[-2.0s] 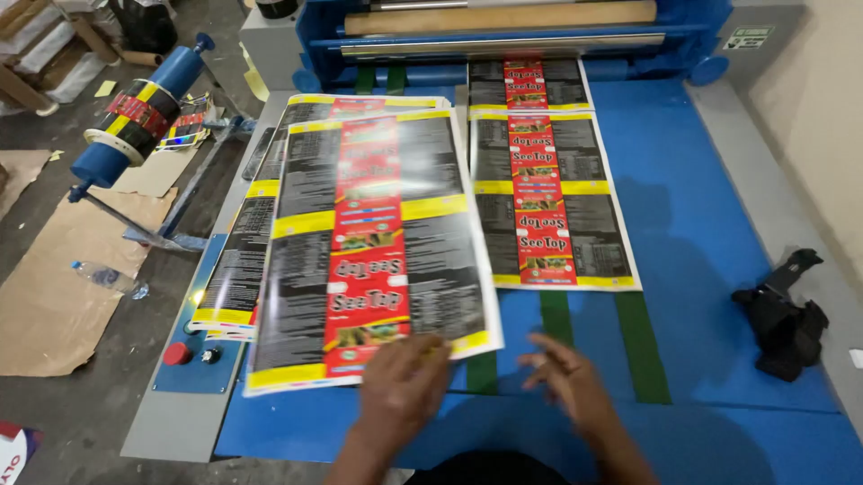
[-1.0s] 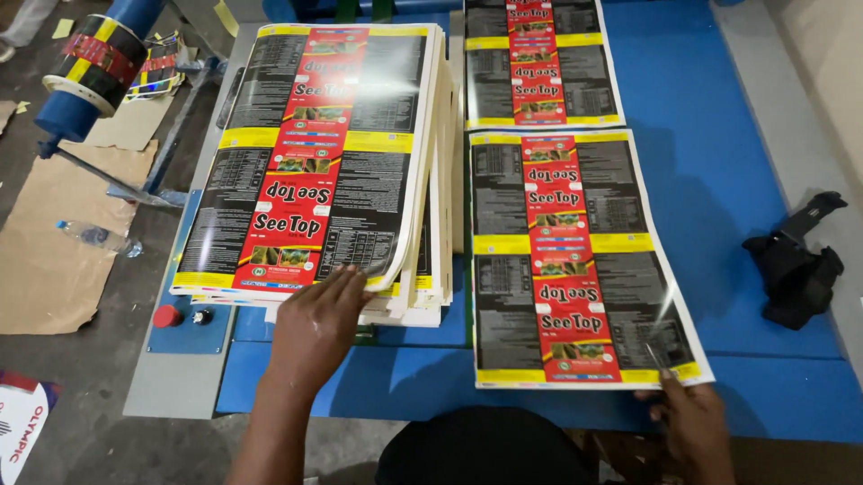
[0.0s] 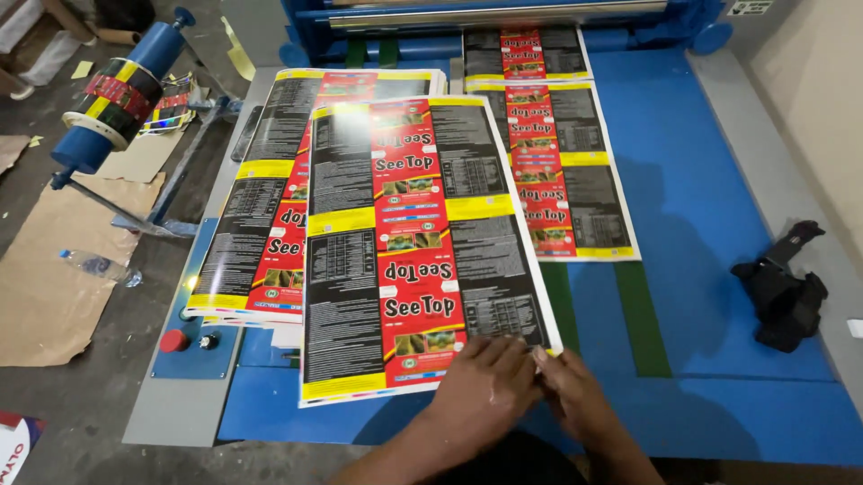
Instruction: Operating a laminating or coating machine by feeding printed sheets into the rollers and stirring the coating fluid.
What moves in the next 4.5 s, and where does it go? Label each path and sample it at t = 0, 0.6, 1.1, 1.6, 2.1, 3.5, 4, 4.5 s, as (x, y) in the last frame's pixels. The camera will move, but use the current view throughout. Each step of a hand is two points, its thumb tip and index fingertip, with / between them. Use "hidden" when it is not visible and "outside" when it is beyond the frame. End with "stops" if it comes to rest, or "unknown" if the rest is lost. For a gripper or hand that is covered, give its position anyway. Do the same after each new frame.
printed SeeTop sheet: (411, 229) (564, 238) (553, 245) (510, 46) (510, 46) (510, 46) (510, 46) hidden
printed SeeTop sheet: (276, 182) (276, 182) (326, 170) (338, 180) (430, 229) (527, 71) stops
printed SeeTop sheet: hidden hidden hidden hidden (273, 176) (316, 183) (411, 228) (581, 258)
left hand: (528, 388)/(521, 362) (358, 326)/(351, 303) (345, 328)/(343, 320) (348, 334)/(347, 319) (496, 388)/(493, 343) (345, 337)/(346, 315) (495, 378)/(488, 347) (346, 315)/(348, 283)
right hand: (540, 357)/(524, 357) (704, 383)/(705, 354) (677, 379)/(677, 352) (648, 350)/(654, 333) (566, 342)/(557, 354) (635, 343)/(636, 324) (547, 341)/(536, 349) (697, 393)/(687, 391)

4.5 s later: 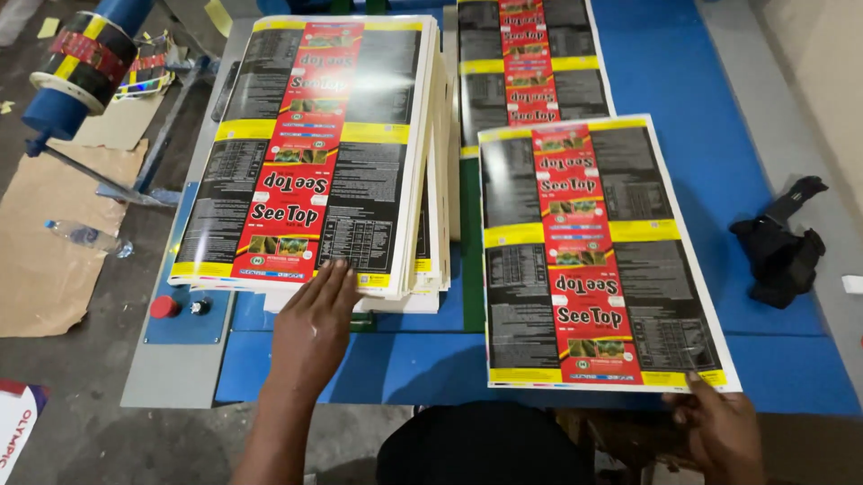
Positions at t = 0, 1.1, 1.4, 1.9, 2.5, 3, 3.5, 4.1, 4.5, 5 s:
printed SeeTop sheet: (580, 242) (548, 147) (548, 147) (548, 147) (548, 147) (548, 147) (548, 147) hidden hidden hidden
printed SeeTop sheet: (306, 139) (369, 204) (429, 217) (572, 255) (551, 218) (564, 55) stops
printed SeeTop sheet: hidden (250, 165) (250, 165) (250, 165) (339, 162) (382, 213) (538, 226) (556, 251) (555, 206) (610, 68)
printed SeeTop sheet: hidden hidden hidden hidden hidden (250, 161) (250, 161) (313, 159) (327, 159) (418, 212)
left hand: (343, 301)/(346, 269) (458, 352)/(460, 331) (488, 364)/(480, 332) (355, 302)/(357, 280) (349, 299)/(351, 292) (483, 369)/(489, 348) (406, 308)/(383, 262) (369, 313)/(363, 295) (334, 291)/(332, 274) (526, 374)/(517, 341)
right hand: (691, 376)/(681, 374) (549, 341)/(544, 319) (551, 335)/(549, 359) (684, 379)/(680, 372) (633, 312)/(630, 307) (523, 357)/(511, 321) (662, 371)/(658, 359) (669, 365)/(664, 355) (654, 320)/(649, 313) (532, 343)/(518, 328)

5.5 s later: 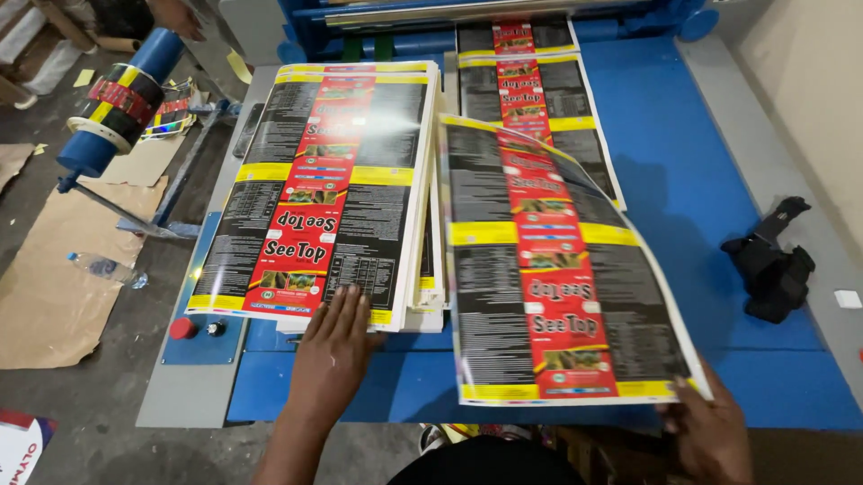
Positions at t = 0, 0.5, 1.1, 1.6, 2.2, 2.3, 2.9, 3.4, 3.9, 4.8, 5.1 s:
printed SeeTop sheet: (556, 249) (557, 264) (497, 65) (497, 65) (497, 65) (497, 65) (497, 65) (497, 65) (497, 65) hidden hidden
printed SeeTop sheet: (320, 181) (301, 184) (309, 186) (402, 218) (592, 256) (588, 267) (550, 216) (524, 77) stops
printed SeeTop sheet: hidden hidden hidden (266, 198) (315, 178) (320, 182) (333, 185) (395, 223) (542, 236) (545, 212) (537, 168)
printed SeeTop sheet: hidden hidden hidden hidden hidden hidden hidden (267, 188) (267, 188) (322, 183) (351, 204)
left hand: (384, 339)/(361, 296) (344, 323)/(348, 307) (337, 319)/(342, 298) (516, 379)/(512, 334) (375, 328)/(373, 300) (359, 323)/(363, 296) (356, 325)/(358, 305) (485, 365)/(489, 337) (384, 324)/(364, 288) (338, 324)/(341, 307) (418, 350)/(420, 326)
right hand: (677, 383)/(684, 351) (683, 380)/(683, 350) (658, 326)/(677, 311) (574, 344)/(565, 353) (738, 391)/(732, 377) (734, 403)/(728, 393) (659, 309)/(652, 305) (525, 354)/(507, 345) (665, 363)/(657, 365) (642, 315)/(634, 310) (567, 336)/(559, 315)

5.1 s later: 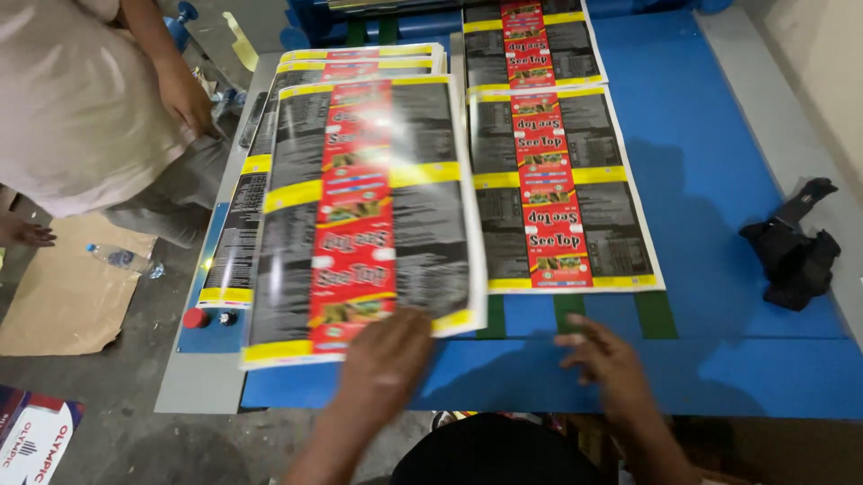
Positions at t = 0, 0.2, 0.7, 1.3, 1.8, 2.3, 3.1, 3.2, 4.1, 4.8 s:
printed SeeTop sheet: (356, 202) (414, 217) (563, 240) (556, 247) (540, 66) (540, 66) (540, 66) (540, 66) (540, 66) hidden
printed SeeTop sheet: (245, 202) (245, 202) (245, 202) (325, 172) (342, 188) (488, 225) (564, 259) (565, 253) (556, 147) (556, 147)
printed SeeTop sheet: hidden hidden hidden hidden (233, 220) (233, 220) (340, 163) (345, 165) (444, 213) (567, 268)
printed SeeTop sheet: hidden hidden hidden hidden hidden hidden hidden hidden (295, 173) (331, 170)
left hand: (421, 349)/(424, 325) (509, 369)/(503, 336) (352, 309)/(349, 287) (351, 315)/(358, 297) (381, 330)/(388, 306) (423, 319)/(419, 298) (349, 314)/(359, 294) (355, 311)/(361, 296) (489, 361)/(485, 335) (350, 299)/(356, 285)
right hand: (576, 339)/(569, 318) (524, 349)/(510, 337) (682, 371)/(674, 367) (660, 369)/(652, 367) (625, 333)/(626, 317) (617, 349)/(610, 347) (661, 393)/(650, 393) (656, 381)/(647, 379) (548, 339)/(537, 338) (669, 399)/(663, 396)

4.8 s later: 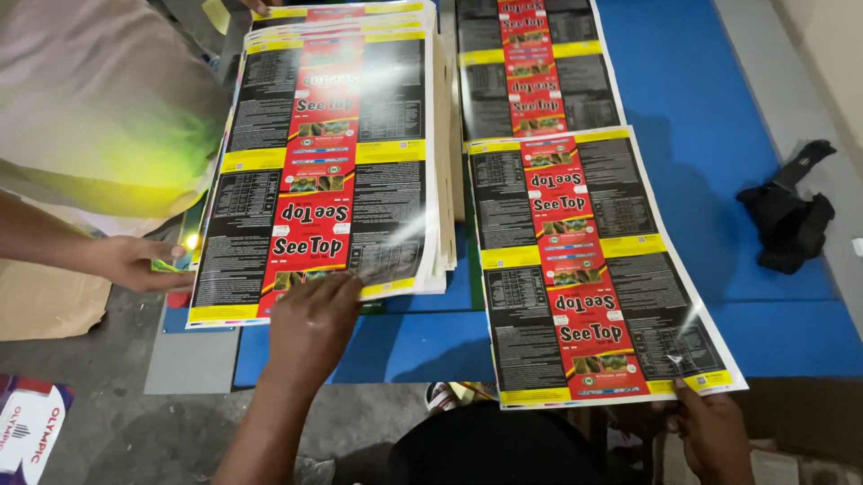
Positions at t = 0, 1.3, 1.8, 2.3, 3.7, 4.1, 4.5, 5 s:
printed SeeTop sheet: (570, 256) (488, 55) (488, 55) (488, 55) hidden hidden hidden hidden
printed SeeTop sheet: (321, 162) (410, 186) (501, 219) (561, 242) (468, 30) stops
printed SeeTop sheet: hidden (280, 140) (321, 159) (328, 153) hidden hidden (539, 196) outside
printed SeeTop sheet: hidden hidden hidden hidden (327, 129) (299, 148) (304, 156) (318, 157)
left hand: (349, 293)/(354, 279) (445, 294)/(443, 267) (361, 277)/(359, 271) (359, 305)/(364, 292) (362, 275)/(359, 266) (327, 266)/(310, 273) (328, 282)/(322, 271) (417, 311)/(419, 296)

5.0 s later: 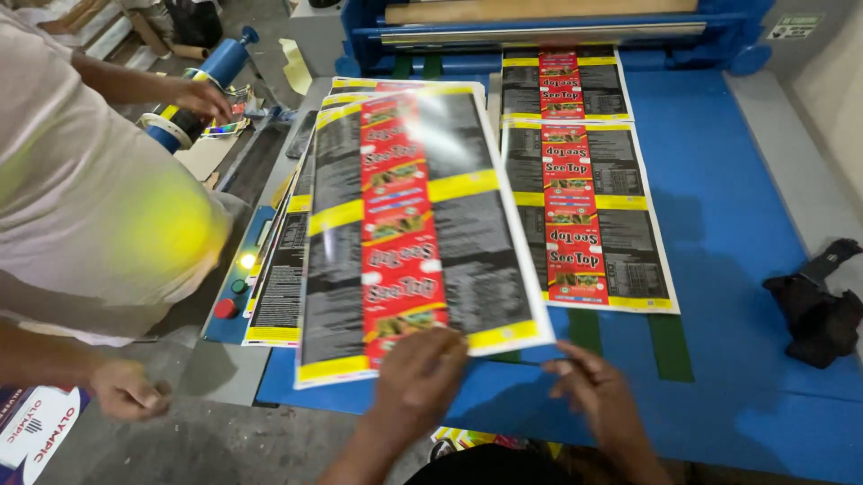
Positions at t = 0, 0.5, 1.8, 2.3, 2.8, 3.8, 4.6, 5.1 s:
printed SeeTop sheet: (398, 216) (540, 261) (488, 117) (488, 117) (488, 117) (488, 117) hidden hidden
printed SeeTop sheet: (286, 236) (286, 236) (401, 229) hidden hidden (545, 234) (508, 108) (508, 108)
printed SeeTop sheet: hidden hidden (250, 204) (250, 204) (248, 234) (322, 189) (404, 202) (588, 273)
printed SeeTop sheet: hidden hidden hidden hidden hidden hidden (294, 206) (353, 197)
left hand: (453, 358)/(457, 344) (413, 357)/(409, 325) (473, 364)/(478, 341) (403, 302)/(387, 256) (389, 303)/(383, 295) (345, 327)/(348, 315) (475, 368)/(478, 331) (353, 335)/(365, 307)
right hand: (568, 371)/(560, 348) (665, 401)/(657, 392) (570, 370)/(556, 355) unknown

